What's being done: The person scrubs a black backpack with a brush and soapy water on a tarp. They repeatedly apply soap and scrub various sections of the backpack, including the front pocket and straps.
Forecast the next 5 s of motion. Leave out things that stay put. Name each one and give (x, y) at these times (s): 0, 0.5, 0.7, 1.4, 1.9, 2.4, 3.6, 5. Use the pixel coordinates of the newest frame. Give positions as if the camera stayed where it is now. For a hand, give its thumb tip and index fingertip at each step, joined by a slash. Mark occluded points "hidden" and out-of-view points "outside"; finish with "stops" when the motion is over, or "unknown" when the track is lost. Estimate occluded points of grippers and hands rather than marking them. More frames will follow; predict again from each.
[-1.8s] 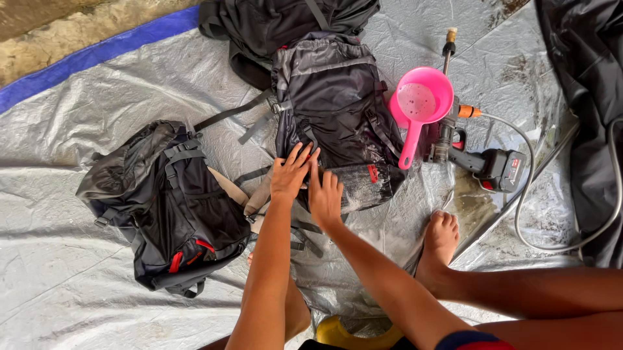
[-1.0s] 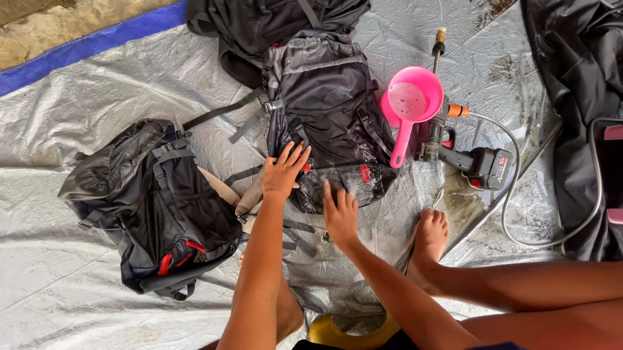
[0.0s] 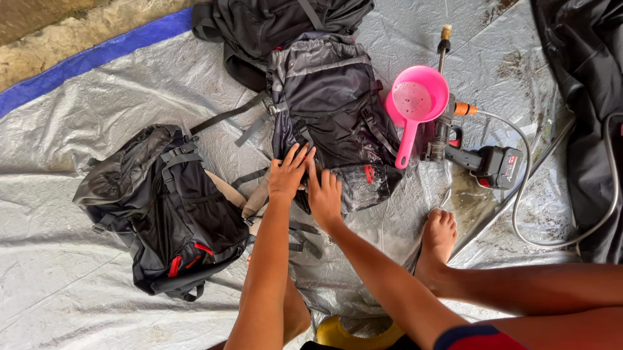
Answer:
left hand: (301, 187)/(309, 157) (301, 188)/(314, 151) (302, 187)/(314, 150) (302, 188)/(316, 151) (302, 185)/(316, 151) (307, 190)/(320, 149) (357, 206)/(362, 173) (361, 207)/(361, 173)
right hand: (310, 177)/(311, 160) (329, 171)/(330, 156) (341, 208)/(341, 192) (356, 179)/(360, 163) (365, 172)/(369, 156) (366, 174)/(373, 162) (367, 168)/(374, 153) (364, 162)/(371, 146)

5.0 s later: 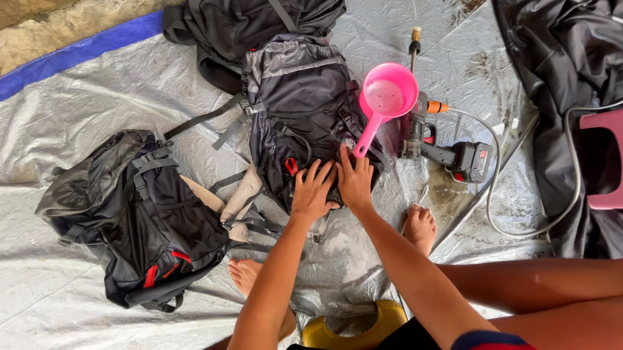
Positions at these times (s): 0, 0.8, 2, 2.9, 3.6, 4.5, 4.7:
left hand: (337, 205)/(336, 171) (336, 204)/(341, 164) (334, 197)/(338, 159) (335, 192)/(336, 171) (336, 198)/(341, 186) (329, 198)/(332, 195) (327, 198)/(336, 182)
right hand: (338, 160)/(343, 144) (345, 196)/(349, 180) (339, 187)/(343, 173) (325, 147)/(347, 125) (335, 159)/(336, 141) (338, 161)/(342, 145) (339, 186)/(347, 171)

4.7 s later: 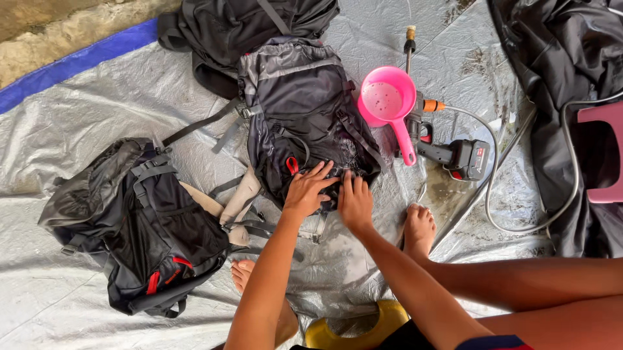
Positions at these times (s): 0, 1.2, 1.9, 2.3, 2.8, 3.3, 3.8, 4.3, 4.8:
dark scrub brush: hidden hidden (349, 152) (353, 141) (359, 103) (376, 81) (347, 139) (350, 144) (348, 137)
left hand: (328, 198)/(337, 182) (327, 196)/(334, 163) (328, 189)/(340, 165) (329, 197)/(337, 164) (329, 194)/(342, 156) (329, 192)/(342, 154) (329, 193)/(337, 163) stops
right hand: (340, 185)/(347, 171) (342, 185)/(347, 171) (341, 161)/(346, 146) (342, 147)/(347, 132) (349, 105)/(356, 94) (373, 88)/(384, 86) (337, 147)/(341, 129) (338, 149)/(344, 137) (336, 140)/(341, 127)

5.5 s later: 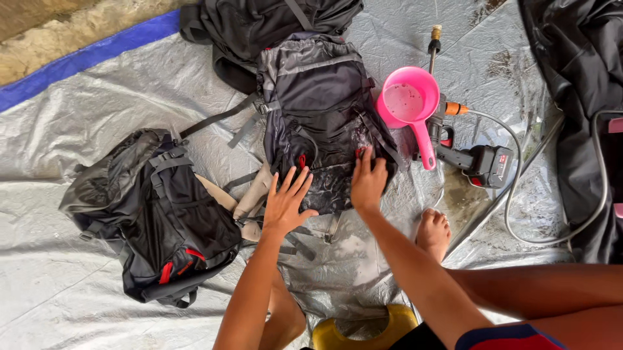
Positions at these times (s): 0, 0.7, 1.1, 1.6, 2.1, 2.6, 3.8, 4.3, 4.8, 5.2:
dark scrub brush: (373, 158) (338, 172) (336, 168) (385, 169) (365, 183) (332, 174) (362, 192) (362, 186) (417, 93) (400, 95)
left hand: (319, 211)/(312, 175) (303, 208)/(303, 169) (304, 210)/(302, 169) (302, 209)/(301, 169) (301, 211)/(300, 169) (302, 209)/(301, 170) (322, 218)/(320, 197) (324, 202)/(315, 194) (327, 214)/(323, 190) (327, 208)/(319, 187)
right hand: (357, 160)/(367, 147) (333, 169)/(325, 175) (321, 171)/(329, 157) (372, 172)/(381, 158) (346, 189)/(350, 174) (325, 178)/(327, 165) (376, 205)/(360, 194) (363, 201)/(352, 181) (417, 103)/(422, 99) (402, 90)/(409, 91)

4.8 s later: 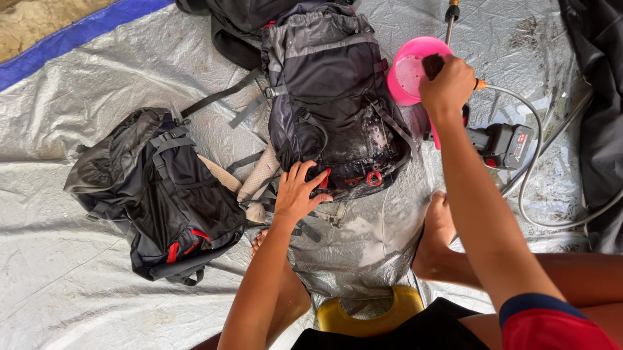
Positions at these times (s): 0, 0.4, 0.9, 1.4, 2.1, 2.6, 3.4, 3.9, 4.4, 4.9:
dark scrub brush: (432, 66) (413, 68) (326, 174) (318, 138) (316, 157) (312, 157) (320, 132) (323, 134) (326, 155) (318, 172)
left hand: (332, 196)/(328, 171) (333, 190)/(325, 168) (315, 188)/(314, 176) (319, 200)/(306, 149) (311, 196)/(300, 146) (309, 196)/(299, 146) stops
right hand: (432, 77)/(437, 72) (415, 63)/(423, 64) (316, 180)/(318, 158) (308, 145)/(310, 129) (308, 164)/(308, 144) (305, 166)/(305, 146) (313, 141)/(311, 124) (316, 144)/(314, 127) (318, 160)/(315, 145) (310, 176)/(309, 159)

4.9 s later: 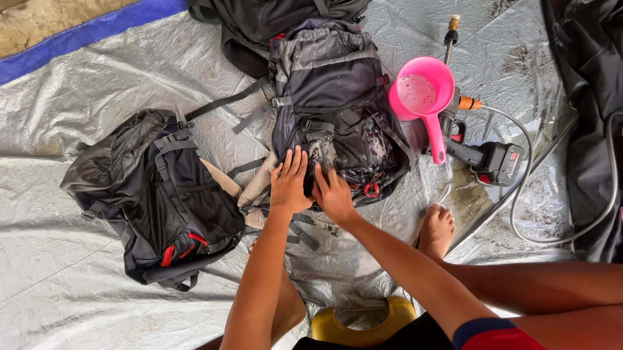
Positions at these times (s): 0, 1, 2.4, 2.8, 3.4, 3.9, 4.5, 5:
dark scrub brush: (322, 178) (325, 187) (355, 150) (324, 190) (323, 180) (337, 161) (318, 186) (416, 77)
left hand: (311, 198)/(305, 153) (311, 196)/(305, 152) (327, 208)/(330, 199) (306, 184)/(313, 162) (306, 189)/(314, 166) (309, 188)/(314, 166) (307, 198)/(302, 159) (319, 191)/(302, 159)
right hand: (314, 182)/(313, 165) (319, 197)/(316, 178) (348, 154)/(352, 134) (315, 198)/(322, 178) (313, 188)/(319, 169) (330, 168)/(334, 151) (308, 193)/(315, 176) (412, 80)/(421, 63)

